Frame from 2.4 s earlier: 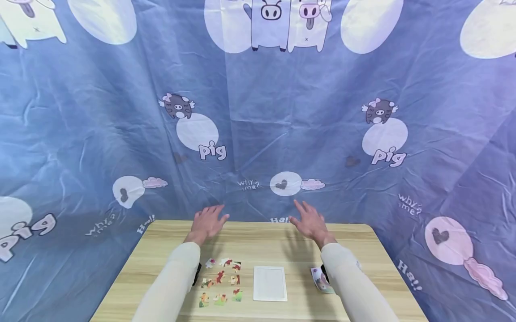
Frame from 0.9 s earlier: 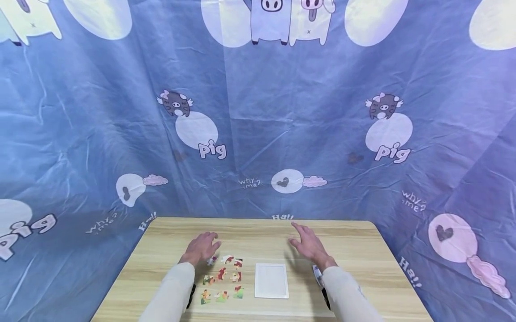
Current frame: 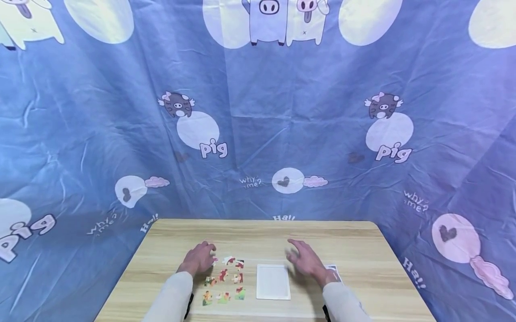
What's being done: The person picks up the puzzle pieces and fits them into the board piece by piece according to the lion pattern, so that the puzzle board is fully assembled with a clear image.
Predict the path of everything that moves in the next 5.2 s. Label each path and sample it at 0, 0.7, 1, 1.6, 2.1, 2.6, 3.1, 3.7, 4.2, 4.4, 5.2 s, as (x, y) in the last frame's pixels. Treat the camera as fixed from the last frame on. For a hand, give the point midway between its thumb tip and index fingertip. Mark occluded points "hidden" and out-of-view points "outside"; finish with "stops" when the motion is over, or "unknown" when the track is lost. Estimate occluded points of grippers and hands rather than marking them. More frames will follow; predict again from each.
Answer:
white puzzle piece with pink mark: (214, 259) (214, 259) (214, 259) (214, 259) (212, 263) (211, 262) (210, 262) (212, 262) (222, 264) (225, 264) (242, 270)
left hand: (217, 258) (217, 263) (217, 265) (217, 266) (216, 266) (215, 266) (211, 263) (213, 262) (221, 264) (226, 265) (244, 269)
right hand: (294, 250) (289, 264) (288, 271) (287, 281) (288, 285) stops

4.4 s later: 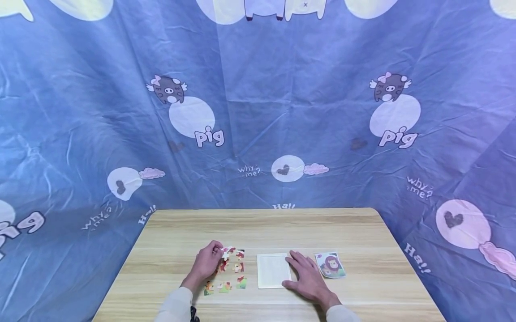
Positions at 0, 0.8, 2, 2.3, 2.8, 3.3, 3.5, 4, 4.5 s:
white puzzle piece with pink mark: (225, 252) (242, 258) (254, 260) (257, 260) (261, 260) stops
left hand: (226, 253) (244, 257) (256, 260) (260, 260) (263, 261) stops

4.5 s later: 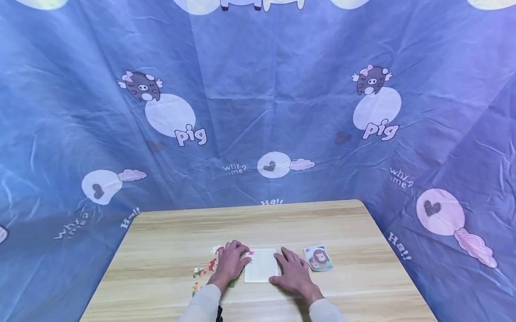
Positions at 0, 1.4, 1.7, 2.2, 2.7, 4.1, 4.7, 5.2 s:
left hand: (254, 257) (255, 257) (257, 256) (255, 256) (246, 253) (221, 248) (221, 253) (220, 254)

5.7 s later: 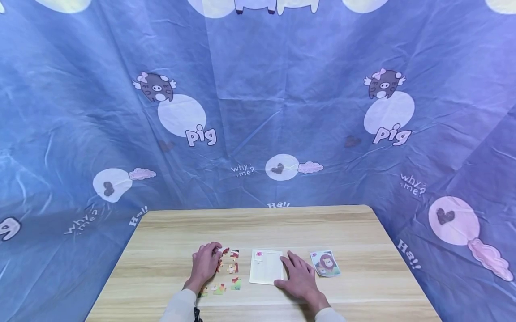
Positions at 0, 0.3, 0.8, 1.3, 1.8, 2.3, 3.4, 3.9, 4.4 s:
white puzzle piece with red mane patch: (223, 250) (227, 248) (236, 249) (247, 252) (255, 255) (262, 256) (267, 258) stops
left hand: (225, 252) (229, 251) (237, 251) (248, 253) (257, 254) (262, 256) (268, 259) stops

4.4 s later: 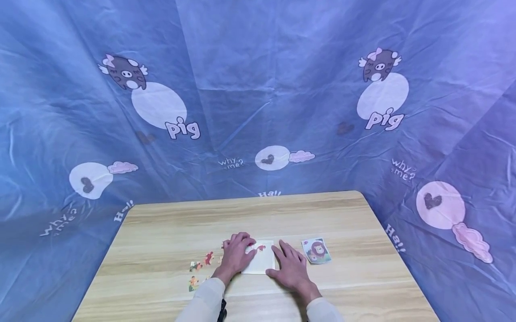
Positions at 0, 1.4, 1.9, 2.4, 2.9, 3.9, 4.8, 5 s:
left hand: (260, 249) (255, 250) (244, 248) (236, 248) (230, 248) (229, 248) (231, 241) (234, 241)

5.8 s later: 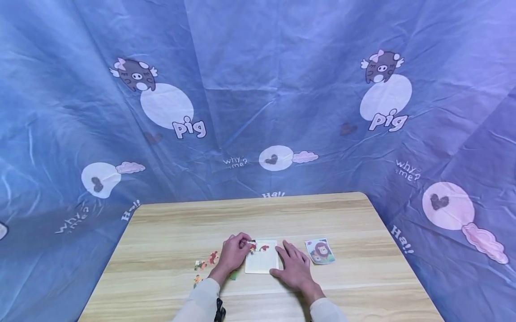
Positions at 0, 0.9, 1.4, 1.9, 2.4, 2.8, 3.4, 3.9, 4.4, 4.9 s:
red and white puzzle piece with dark corner: (252, 245) (264, 248) (269, 245) stops
left hand: (256, 245) (267, 248) (273, 245) (273, 247) (273, 249) (275, 249) (275, 249) (274, 251) (268, 249) (253, 251)

